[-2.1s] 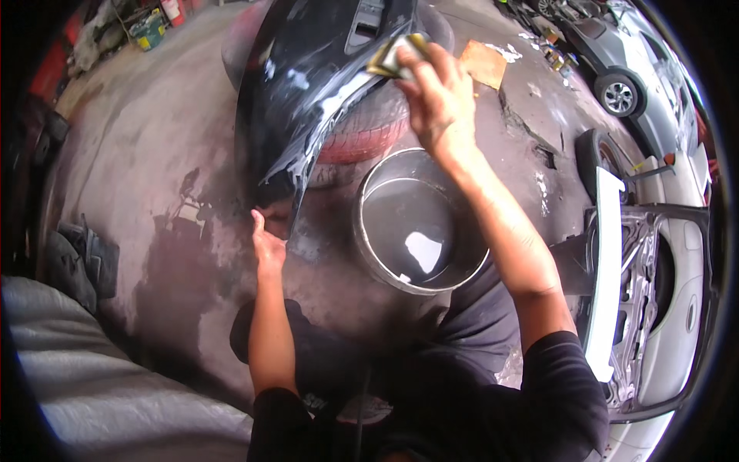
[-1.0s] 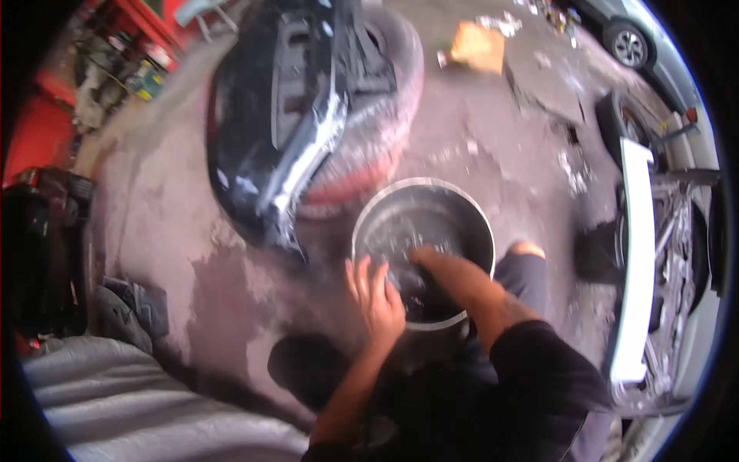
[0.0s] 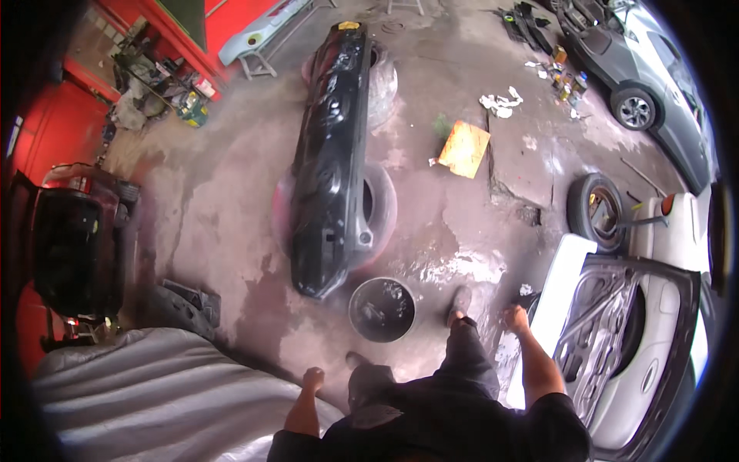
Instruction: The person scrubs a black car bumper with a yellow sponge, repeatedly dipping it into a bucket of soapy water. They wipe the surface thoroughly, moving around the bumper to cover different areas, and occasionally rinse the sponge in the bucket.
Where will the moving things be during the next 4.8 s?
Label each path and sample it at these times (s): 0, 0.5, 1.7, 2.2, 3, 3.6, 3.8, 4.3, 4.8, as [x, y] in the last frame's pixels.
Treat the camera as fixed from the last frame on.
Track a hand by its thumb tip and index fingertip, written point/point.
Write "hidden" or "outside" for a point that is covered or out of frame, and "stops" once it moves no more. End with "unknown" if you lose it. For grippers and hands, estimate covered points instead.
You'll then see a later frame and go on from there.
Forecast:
yellow sponge with grey sandpaper: [349, 25] hidden [339, 16] [328, 7] [304, 6] [324, 4] [325, 2] [319, 7] [316, 17]
left hand: [326, 374]/[325, 371] [374, 302]/[371, 301] [337, 98]/[333, 94] [341, 55]/[335, 56] [298, 34]/[301, 37] [330, 41]/[328, 43] [334, 40]/[334, 40] [335, 46]/[334, 48] [340, 57]/[334, 59]
right hand: [504, 310]/[502, 309] [507, 236]/[503, 229] [347, 41]/[341, 33] [342, 24]/[334, 22] [321, 27]/[318, 30] [336, 29]/[332, 41] [340, 29]/[338, 40] [338, 33]/[331, 41] [336, 42]/[325, 42]

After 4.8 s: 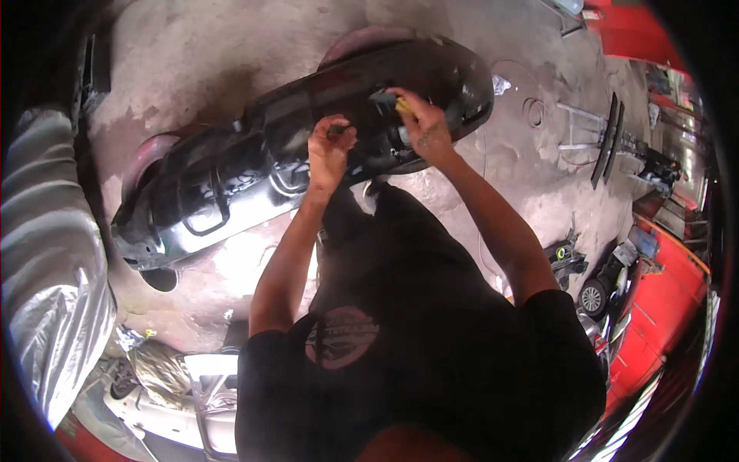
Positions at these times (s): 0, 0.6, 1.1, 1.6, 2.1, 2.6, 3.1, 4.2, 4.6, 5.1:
yellow sponge with grey sandpaper: [393, 104] [399, 93] [393, 74] [410, 60] [380, 65] [328, 105] [295, 111] [390, 122] [419, 76] [418, 73]
left hand: [354, 137]/[347, 126] [326, 143]/[306, 127] [319, 145]/[297, 133] [324, 148]/[302, 135] [327, 147]/[306, 132] unknown
right hand: [399, 115]/[392, 90] [395, 101]/[390, 85] [392, 80]/[387, 78] [408, 67]/[405, 65] [382, 73]/[378, 71] [339, 113]/[330, 109] [305, 117]/[296, 113] [397, 136]/[383, 118] [418, 86]/[415, 78] [424, 81]/[423, 78]

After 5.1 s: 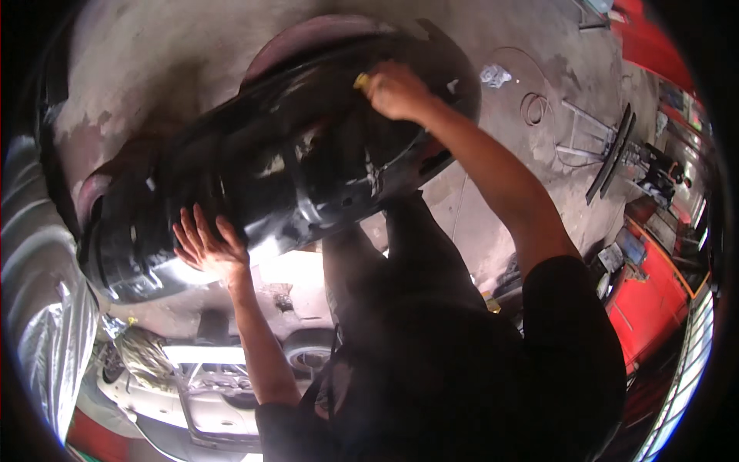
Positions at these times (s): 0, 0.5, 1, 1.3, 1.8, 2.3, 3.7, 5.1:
yellow sponge with grey sandpaper: [365, 81] [417, 79] [454, 52] [398, 122] [444, 114] [377, 95] [322, 161] [392, 163]
left hand: [217, 217]/[194, 204] [213, 225]/[190, 213] [214, 221]/[190, 209] [207, 224]/[183, 213] [198, 224]/[175, 212] [200, 213]/[176, 204] [209, 203]/[184, 193] [187, 201]/[165, 191]
right hand: [372, 93]/[372, 86] [411, 83]/[408, 71] [448, 67]/[443, 60] [403, 126]/[412, 95] [425, 123]/[446, 102] [380, 116]/[376, 106] [334, 167]/[331, 143] [391, 161]/[418, 151]

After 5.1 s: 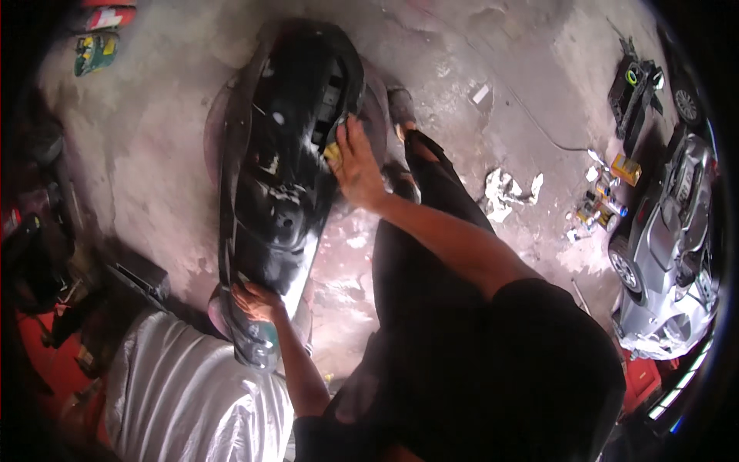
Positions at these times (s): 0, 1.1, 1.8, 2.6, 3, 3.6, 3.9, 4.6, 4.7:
yellow sponge with grey sandpaper: [335, 147] [274, 43] hidden hidden hidden hidden [305, 62] [256, 248] [274, 300]
left hand: [245, 282]/[233, 285] [285, 146]/[266, 160] [278, 150]/[266, 167] [277, 146]/[261, 166] [285, 149]/[258, 168] [280, 145]/[266, 161] [285, 141]/[269, 149] [258, 275]/[250, 256] [275, 309]/[269, 300]
right hand: [332, 147]/[345, 116] [286, 48]/[281, 51] [300, 47]/[290, 47] [320, 69]/[305, 65] [316, 34]/[313, 42] [312, 73]/[292, 68] [313, 74]/[283, 70] [230, 225]/[240, 228] [242, 207]/[239, 199]

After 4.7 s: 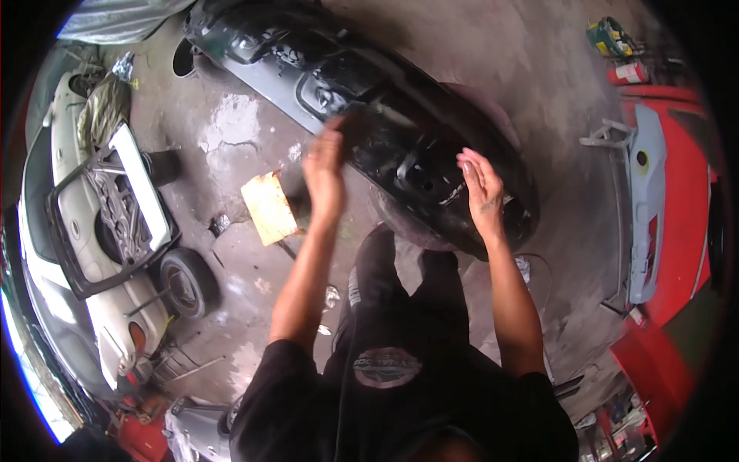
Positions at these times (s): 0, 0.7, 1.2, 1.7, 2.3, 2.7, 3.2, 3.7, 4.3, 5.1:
yellow sponge with grey sandpaper: [343, 131] [244, 77] [250, 60] [278, 50] [281, 90] [328, 126] [320, 117] [319, 112] [291, 99] [236, 71]
left hand: [336, 132]/[340, 119] [283, 87]/[260, 79] [274, 77]/[260, 64] [285, 77]/[279, 56] [305, 110]/[289, 89] [326, 115]/[301, 114] [337, 125]/[316, 111] [338, 124]/[306, 107] [300, 106]/[293, 93] [240, 74]/[245, 67]
right hand: [464, 164]/[461, 150] [452, 173]/[459, 151] [371, 116]/[382, 85] [371, 120]/[382, 87] [372, 119]/[382, 86] [385, 116]/[395, 84] [395, 116]/[404, 84] [398, 118]/[409, 86] [407, 118]/[419, 85] [394, 120]/[404, 84]

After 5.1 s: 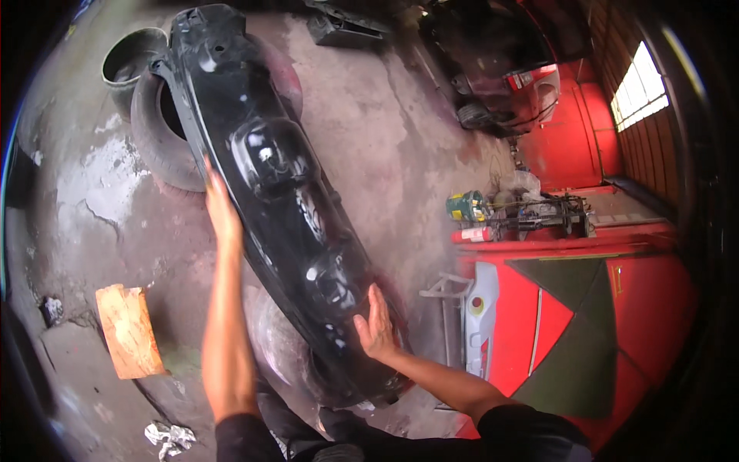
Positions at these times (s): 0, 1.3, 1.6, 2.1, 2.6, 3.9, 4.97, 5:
yellow sponge with grey sandpaper: [209, 169] [308, 291] [289, 157] [296, 184] [293, 162] [318, 218] hidden hidden
left hand: [220, 184]/[215, 167] [318, 315]/[321, 289] [298, 199]/[297, 186] [284, 198]/[288, 195] [282, 184]/[282, 183] [314, 238]/[312, 234] [312, 248]/[312, 248] [317, 261]/[317, 260]
right hand: [357, 317]/[375, 287] [330, 307]/[350, 278] [328, 318]/[350, 287] unknown

